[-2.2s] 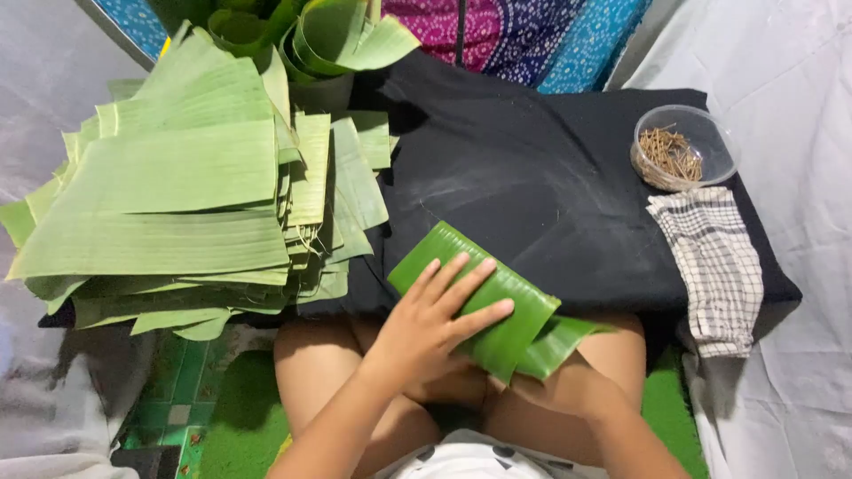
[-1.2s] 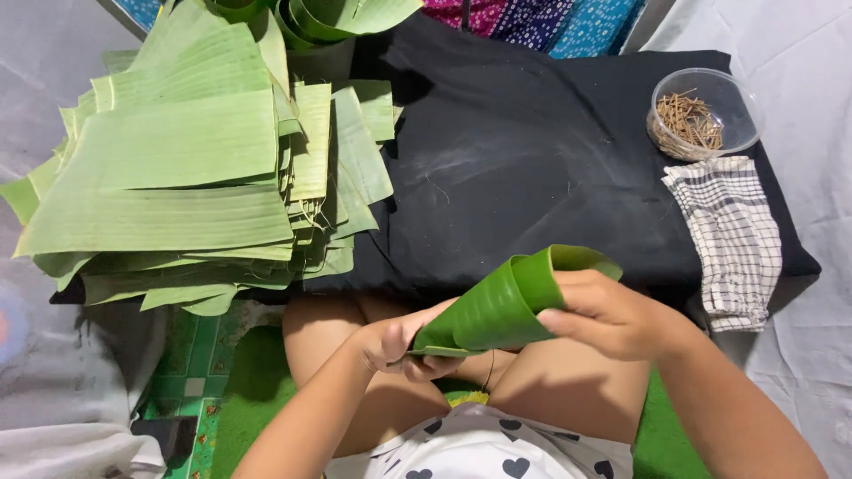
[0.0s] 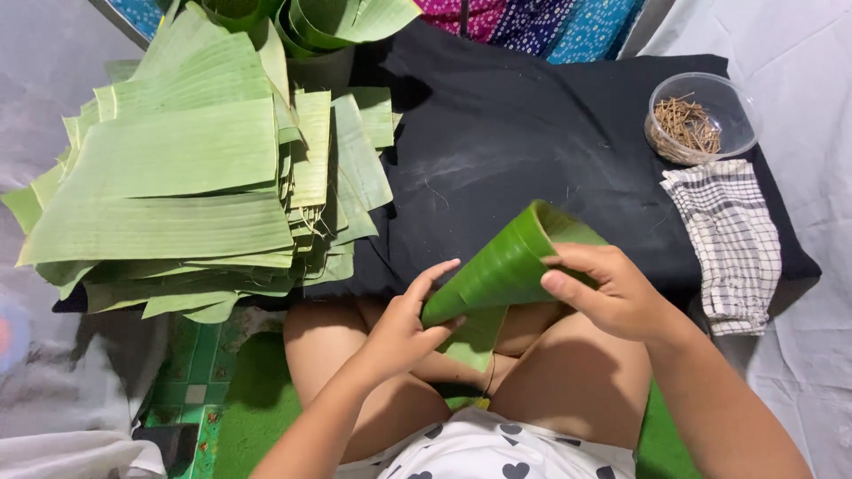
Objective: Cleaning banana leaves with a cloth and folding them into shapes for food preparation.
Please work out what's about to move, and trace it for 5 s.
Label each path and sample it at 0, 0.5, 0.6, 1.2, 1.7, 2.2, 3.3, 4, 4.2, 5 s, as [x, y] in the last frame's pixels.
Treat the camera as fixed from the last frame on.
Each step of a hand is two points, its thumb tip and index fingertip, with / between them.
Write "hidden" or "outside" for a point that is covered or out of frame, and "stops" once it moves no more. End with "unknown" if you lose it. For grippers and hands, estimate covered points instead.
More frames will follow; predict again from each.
green banana leaf piece: [503, 275] [550, 324] [556, 320] [464, 274] [488, 288] [521, 335] [520, 300] [540, 320] [536, 322] [532, 233]
left hand: [458, 328]/[458, 264] [449, 350]/[462, 308] [433, 346]/[453, 328] [428, 306]/[444, 301] [450, 323]/[453, 307] [436, 292]/[441, 271] [431, 295]/[452, 309] [428, 339]/[424, 329] [446, 358]/[438, 343] [481, 225]/[475, 194]
right hand: [552, 276]/[524, 275] [640, 248]/[659, 219] [665, 241]/[669, 221] [537, 290]/[538, 264] [568, 325]/[574, 274] [623, 326]/[615, 286] [621, 307]/[605, 269] [591, 316]/[597, 298] [602, 314]/[610, 300] [632, 247]/[617, 214]

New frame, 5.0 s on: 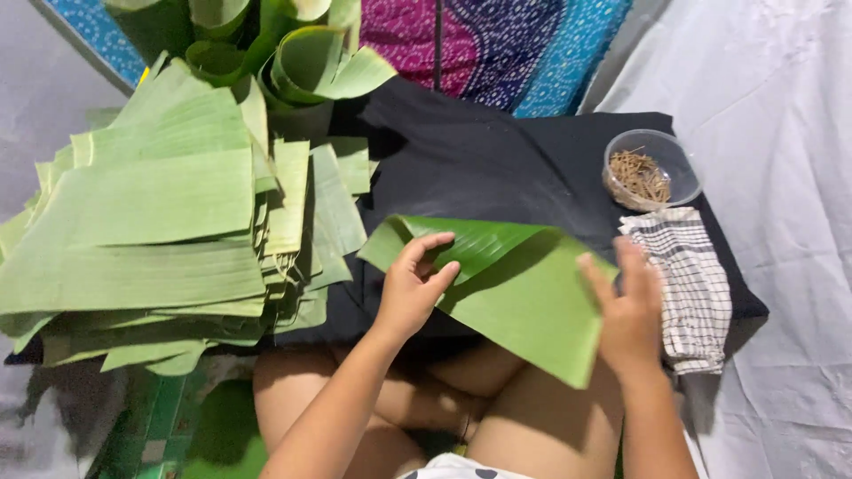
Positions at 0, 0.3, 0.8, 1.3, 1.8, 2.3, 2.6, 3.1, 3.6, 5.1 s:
green banana leaf piece: [503, 277] [486, 289] [484, 297] [474, 305] [476, 295] [489, 317] [449, 271] [473, 274] [490, 272] [455, 283]
left hand: [455, 269]/[449, 240] [453, 297]/[454, 274] [434, 328]/[454, 309] [424, 320]/[440, 322] [442, 337]/[446, 321] [440, 334]/[430, 321] [404, 279]/[398, 271] [426, 308]/[420, 292] [443, 332]/[440, 305] [425, 348]/[414, 312]
right hand: [595, 290]/[580, 259] [531, 349]/[519, 334] [542, 282]/[549, 286] [473, 258]/[488, 264] [483, 251]/[483, 253] [492, 273]/[475, 282] [498, 304]/[492, 302] [507, 300]/[544, 241] [507, 288]/[508, 267] [498, 319]/[481, 289]

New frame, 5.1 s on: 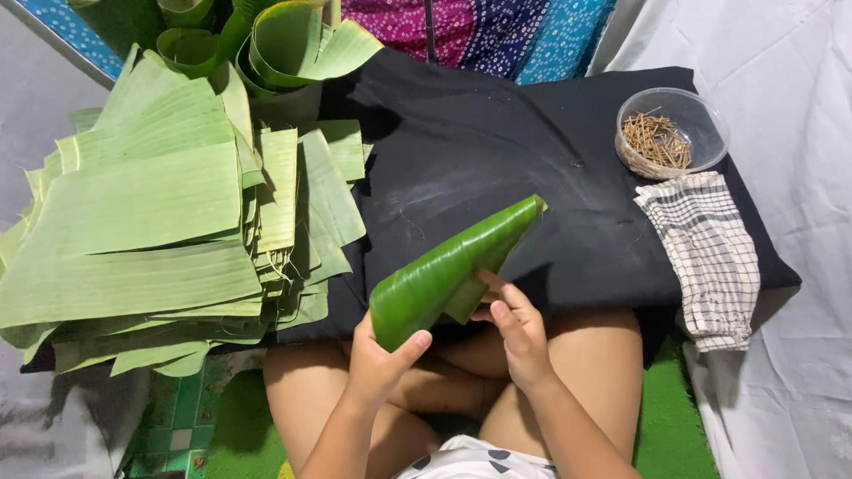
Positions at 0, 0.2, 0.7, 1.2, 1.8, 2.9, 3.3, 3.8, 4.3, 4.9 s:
green banana leaf piece: [450, 270] [442, 272] [431, 272] [432, 268] [464, 270] [471, 275] [438, 327] [427, 354] [424, 359] [435, 361]
left hand: [421, 338]/[409, 302] [425, 341]/[412, 307] [388, 324]/[414, 295] [384, 323]/[403, 290] [450, 332]/[447, 305] [463, 434]/[492, 357] [415, 307]/[413, 278] [390, 320]/[403, 283] [388, 294]/[390, 294] [388, 299]/[387, 295]
right hand: [495, 306]/[478, 274] [476, 319]/[463, 285] [457, 337]/[454, 305] [463, 338]/[460, 307] [518, 318]/[535, 269] [514, 345]/[506, 275] [477, 366]/[463, 307] [461, 368]/[450, 321] [454, 377]/[446, 337] [461, 353]/[442, 321]

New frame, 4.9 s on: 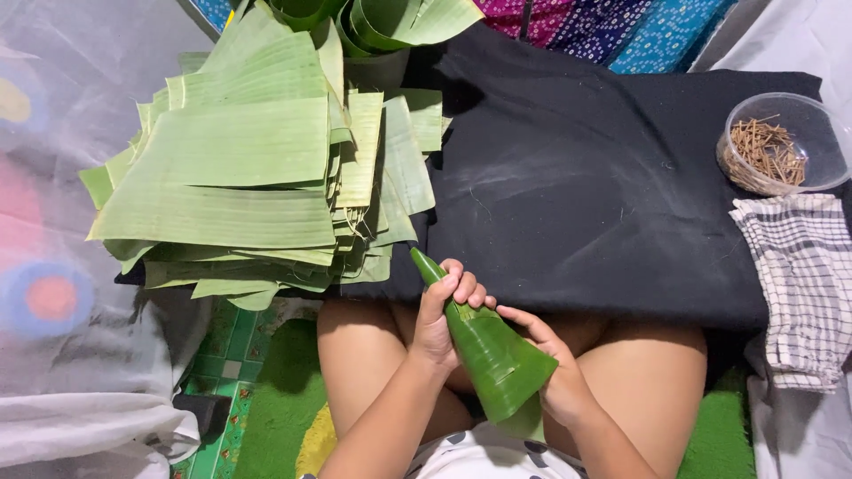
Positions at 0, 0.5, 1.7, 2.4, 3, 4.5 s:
green banana leaf piece: [490, 349] [483, 353] [502, 351] [504, 357] [520, 356] [476, 258]
left hand: [453, 278]/[452, 275] [436, 268]/[439, 261] [451, 271]/[451, 262] [419, 250]/[433, 250] [452, 265]/[458, 274] [434, 265]/[422, 226]
right hand: [517, 346]/[500, 310] [510, 373]/[491, 325] [517, 361]/[513, 320] [516, 361]/[508, 322] [524, 347]/[513, 315] [503, 338]/[549, 259]

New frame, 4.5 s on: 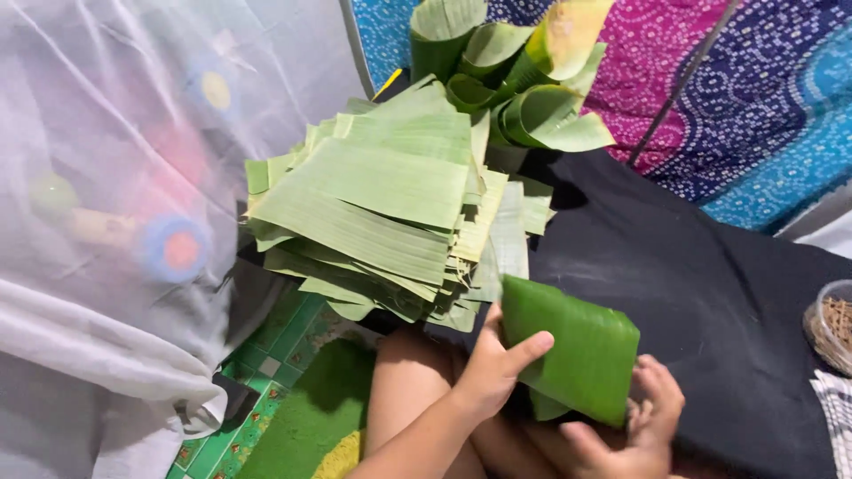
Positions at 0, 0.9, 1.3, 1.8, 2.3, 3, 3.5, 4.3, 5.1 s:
green banana leaf piece: [572, 349] [469, 243] [396, 181] [396, 189] [391, 179] [392, 175] stops
pale green banana leaf piece: hidden hidden hidden hidden hidden hidden hidden [428, 246] [459, 227]
left hand: [544, 342]/[532, 303] [415, 302]/[402, 255] [440, 296]/[447, 217] [419, 263]/[443, 223] [416, 229]/[416, 226] [399, 254]/[435, 201] [397, 226]/[425, 204] [404, 229]/[429, 203] [402, 236]/[428, 215]
right hand: [571, 434]/[642, 374] [562, 293]/[544, 280] [471, 284]/[476, 249] [517, 297]/[516, 276] [473, 260]/[473, 256] [451, 267]/[456, 215] [451, 257]/[454, 255] [424, 282]/[438, 271] [496, 283]/[474, 276]

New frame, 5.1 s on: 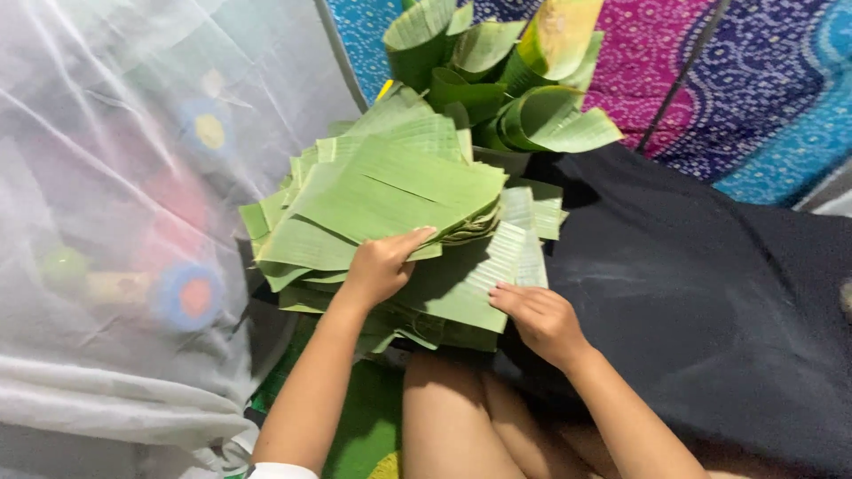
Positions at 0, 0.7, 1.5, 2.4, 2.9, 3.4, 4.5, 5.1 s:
green banana leaf piece: [397, 193] [401, 221] stops
pale green banana leaf piece: [463, 279] [742, 357] [773, 400] [697, 338] [758, 338] stops
checkered white cloth: outside outside outside [702, 366] [606, 349] [730, 341] [776, 391] [645, 332]
stack of cut banana leaves: [386, 210] [380, 233] stops
left hand: [408, 255]/[432, 231] [498, 379]/[515, 369] [566, 352]/[550, 298] [575, 360]/[561, 319] [561, 358]/[551, 327] [562, 349]/[559, 321] [580, 378]/[559, 327] [576, 384]/[556, 328]
right hand: [511, 297]/[488, 293] outside outside [711, 339]/[699, 323] [569, 333]/[562, 297] [692, 305]/[706, 274] [735, 351]/[756, 318] [616, 307]/[622, 271]

